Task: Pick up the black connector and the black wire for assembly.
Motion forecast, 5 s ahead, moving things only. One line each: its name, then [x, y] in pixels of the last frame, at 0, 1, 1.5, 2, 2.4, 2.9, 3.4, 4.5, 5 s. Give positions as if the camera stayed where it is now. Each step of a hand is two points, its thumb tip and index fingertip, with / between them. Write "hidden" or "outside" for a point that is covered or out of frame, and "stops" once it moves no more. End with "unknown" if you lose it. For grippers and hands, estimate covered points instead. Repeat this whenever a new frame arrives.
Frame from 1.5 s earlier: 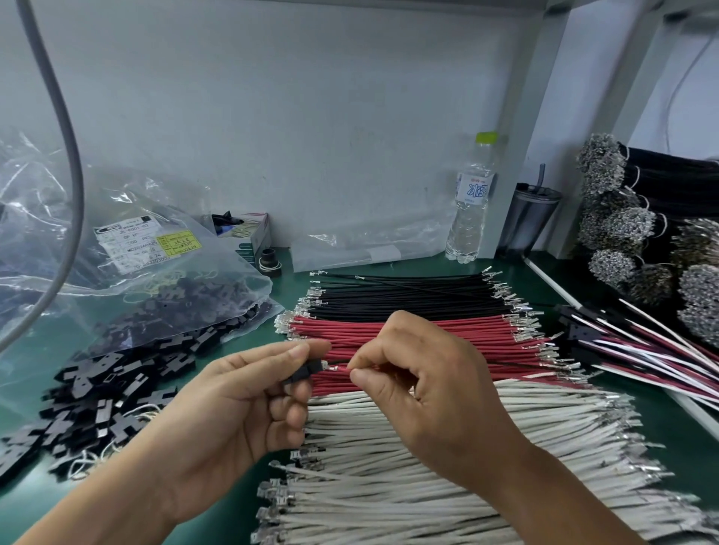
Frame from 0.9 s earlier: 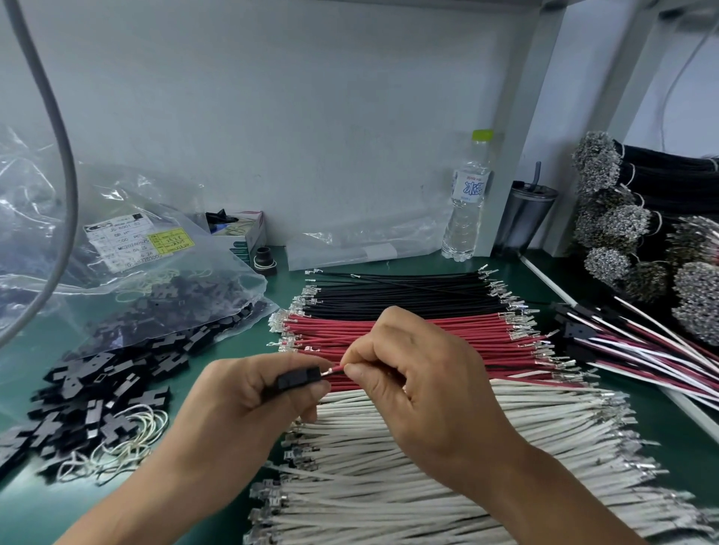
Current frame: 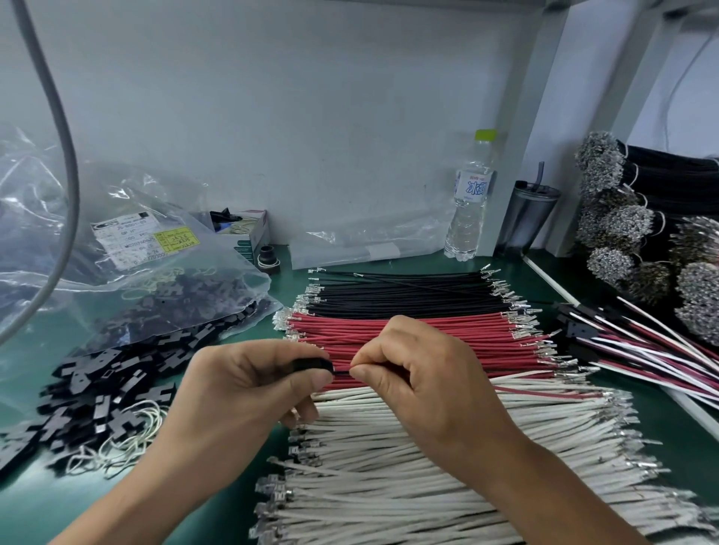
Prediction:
black connector: [312, 365] [301, 359] [298, 354] [299, 354] [302, 358] [296, 367] [301, 364] [298, 244] [574, 316]
black wire: [342, 372] [387, 364] [348, 361] [344, 367] [341, 372] [337, 377] hidden [386, 279] hidden
red wire: [344, 366] [464, 380] [359, 358] [526, 388] [517, 392] [503, 404] [504, 398] [392, 279] [654, 349]
white wire: hidden [326, 462] [364, 353] [346, 357] [344, 361] [343, 372] [332, 367] [398, 279] [654, 344]
left hand: [326, 388]/[329, 362] [316, 372]/[319, 345] [308, 373]/[309, 343] [312, 374]/[314, 345] [314, 377]/[317, 348] [312, 390]/[317, 358] [318, 388]/[321, 359] [245, 324]/[248, 287] [196, 361]/[193, 354]
right hand: [353, 363]/[354, 370] [340, 459]/[336, 454] [378, 350]/[372, 354] [364, 360]/[354, 352] [362, 363]/[353, 356] [357, 377]/[348, 373] [344, 375]/[338, 370] [422, 288]/[413, 284] [704, 352]/[681, 349]

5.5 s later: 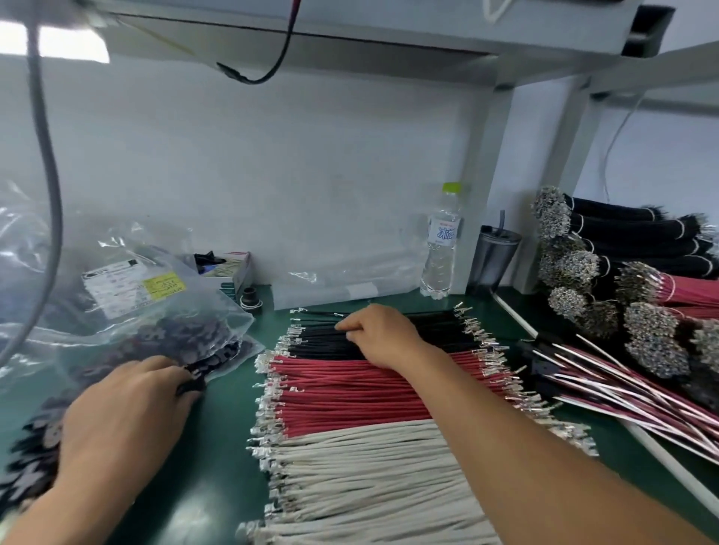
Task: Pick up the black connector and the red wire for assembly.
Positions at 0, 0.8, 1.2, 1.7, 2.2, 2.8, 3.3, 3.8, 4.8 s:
black connector: [191, 385] [203, 367] [270, 370] [286, 391] [278, 395] [285, 401] [289, 408] [288, 407] [248, 361]
black wire: [337, 326] [357, 221] [346, 354] [323, 380] [315, 393] [323, 390] [316, 402] [313, 401] [425, 359]
left hand: [185, 410]/[186, 397] [218, 384]/[218, 358] [272, 392]/[266, 362] [291, 414]/[290, 383] [283, 419]/[284, 387] [288, 421]/[290, 389] [296, 426]/[299, 394] [296, 423]/[298, 392] [249, 368]/[248, 342]
right hand: [347, 331]/[335, 323] [381, 223]/[372, 217] [374, 354]/[364, 338] [341, 371]/[334, 368] [329, 388]/[319, 382] [341, 380]/[335, 376] [323, 400]/[316, 394] [319, 394]/[315, 395] [334, 371]/[319, 361]

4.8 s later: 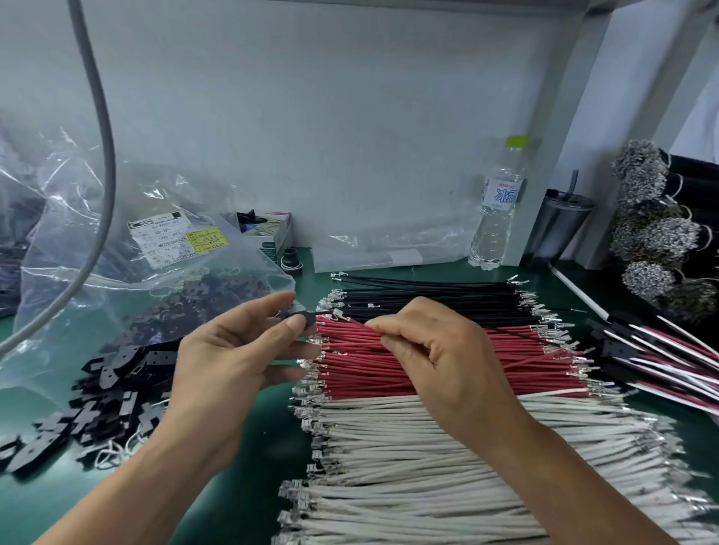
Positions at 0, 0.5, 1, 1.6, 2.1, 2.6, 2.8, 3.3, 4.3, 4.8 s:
black connector: [298, 319] [319, 326] [323, 335] [318, 342] [315, 349] [312, 345] [311, 345] [307, 351] [314, 345] [322, 355]
black wire: [494, 330] [365, 340] [366, 332] [357, 342] [523, 363] [517, 372] [517, 373] [503, 377] [363, 349] hidden
red wire: [357, 324] [364, 331] [364, 340] [359, 347] [355, 349] [352, 348] [348, 349] [342, 355] [375, 341] [371, 354]
left hand: [299, 325]/[297, 300] [304, 324]/[325, 322] [312, 328]/[333, 334] [319, 335]/[331, 340] [317, 348]/[326, 345] [312, 344]/[322, 344] [310, 342]/[321, 343] [314, 344]/[317, 352] [336, 367]/[342, 336] [353, 372]/[353, 355]
right hand: [386, 336]/[370, 325] [388, 336]/[372, 326] [392, 337]/[375, 331] [396, 341]/[376, 331] [393, 336]/[378, 330] [375, 341]/[360, 331] [374, 345]/[355, 331] [361, 352]/[351, 346] [389, 337]/[375, 339] [386, 349]/[376, 351]

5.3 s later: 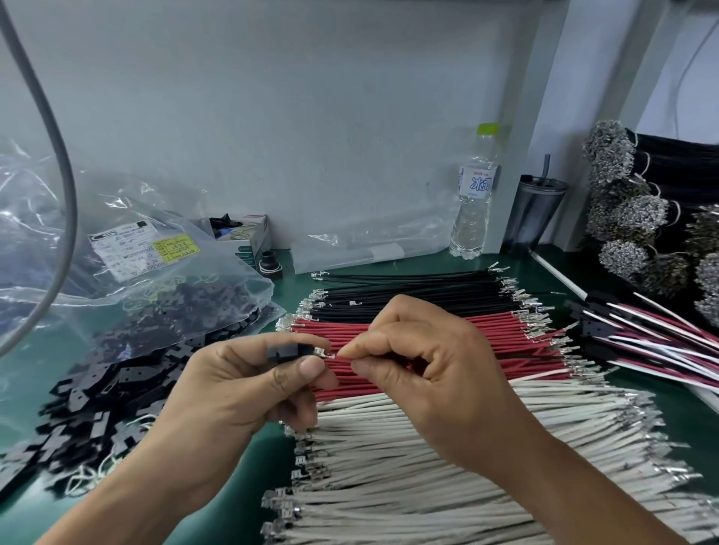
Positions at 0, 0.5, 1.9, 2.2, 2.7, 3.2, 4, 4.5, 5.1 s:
black connector: [291, 352] [297, 364] [318, 369] [287, 345] [291, 354] [298, 356] [301, 358] [303, 372] [249, 324]
black wire: hidden hidden [348, 374] [406, 344] [355, 358] [356, 361] [355, 364] [350, 349] [344, 331]
red wire: [336, 356] [350, 362] [349, 368] [407, 350] [355, 353] [439, 361] [355, 360] [343, 374] [344, 328]
white wire: hidden hidden hidden hidden [359, 391] [361, 353] [357, 354] [344, 368] [373, 328]
left hand: [319, 373]/[320, 347] [330, 386]/[333, 357] [344, 389]/[342, 363] [312, 359]/[309, 334] [307, 371]/[313, 343] [316, 376]/[319, 350] [319, 378]/[326, 351] [327, 387]/[335, 362] [264, 340]/[279, 310]
right hand: [354, 356]/[342, 355] [359, 363]/[351, 359] [356, 368]/[359, 371] [358, 457]/[358, 437] [377, 387]/[366, 395] [379, 353]/[373, 355] [382, 345]/[380, 354] [357, 359]/[360, 371] [379, 332]/[375, 320]

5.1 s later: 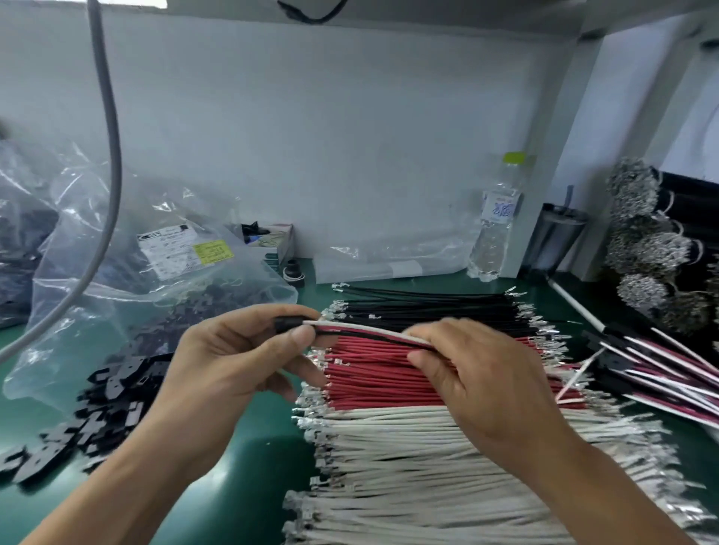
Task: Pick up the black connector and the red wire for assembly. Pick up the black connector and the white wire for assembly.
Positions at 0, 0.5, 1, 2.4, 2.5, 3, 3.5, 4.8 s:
black connector: [291, 325] [633, 91] [624, 338] hidden hidden hidden hidden hidden
black wire: [376, 339] outside hidden hidden hidden hidden hidden hidden
red wire: [376, 336] outside [696, 360] hidden hidden hidden hidden hidden
white wire: [404, 338] outside [693, 352] hidden hidden hidden hidden hidden
black connector: hidden hidden [228, 353] [333, 355] [336, 362] [342, 364] [338, 385] [312, 341]
black wire: hidden hidden hidden [392, 334] [393, 337] [383, 354] [374, 381] [453, 337]
left hand: [305, 342]/[317, 314] [208, 354]/[213, 342] [214, 377]/[213, 360] [351, 368]/[340, 342] [350, 381]/[338, 347] [349, 391]/[347, 358] [356, 403]/[360, 378] [317, 348]/[315, 334]
right hand: [409, 343]/[403, 331] outside [715, 361]/[699, 345] [436, 340]/[412, 314] [430, 339]/[410, 325] [412, 352]/[401, 347] [390, 375]/[381, 375] [380, 371]/[376, 372]

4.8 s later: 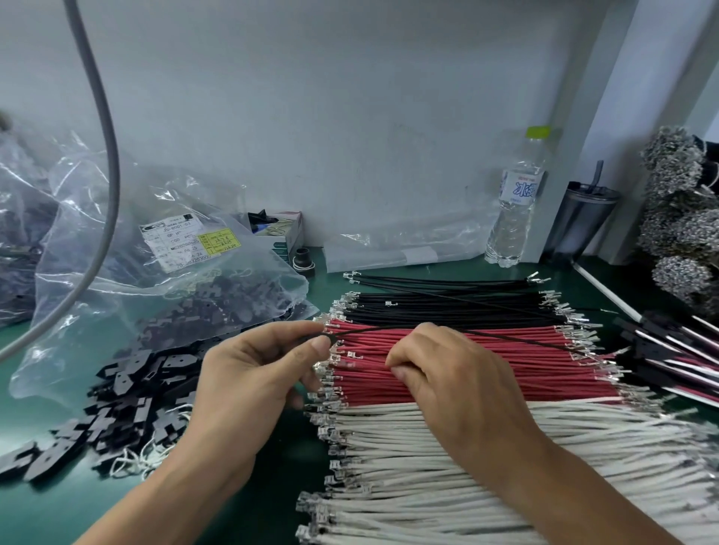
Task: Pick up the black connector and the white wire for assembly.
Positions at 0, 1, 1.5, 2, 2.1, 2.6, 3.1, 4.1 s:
black connector: [319, 338] [337, 357] [333, 364] [352, 362] [348, 361] [359, 375] [346, 368] [345, 377]
black wire: [472, 333] [383, 352] [371, 360] [383, 367] [385, 369] [392, 383] [395, 379] hidden
red wire: [376, 362] [387, 359] [374, 365] [375, 358] [385, 361] [392, 378] [525, 400] [556, 414]
white wire: hidden hidden hidden hidden hidden hidden [373, 465] [376, 378]
left hand: [325, 346]/[323, 331] [337, 353]/[349, 352] [333, 357]/[345, 362] [351, 361]/[355, 341] [364, 389]/[367, 350] [373, 391]/[370, 382] [359, 386]/[358, 367] [361, 390]/[358, 380]
right hand: [393, 369]/[388, 370] [412, 359]/[393, 352] [434, 363]/[404, 365] [404, 363]/[389, 354] [404, 362]/[392, 359] [404, 371]/[405, 380] [370, 449]/[380, 453] [389, 368]/[382, 368]

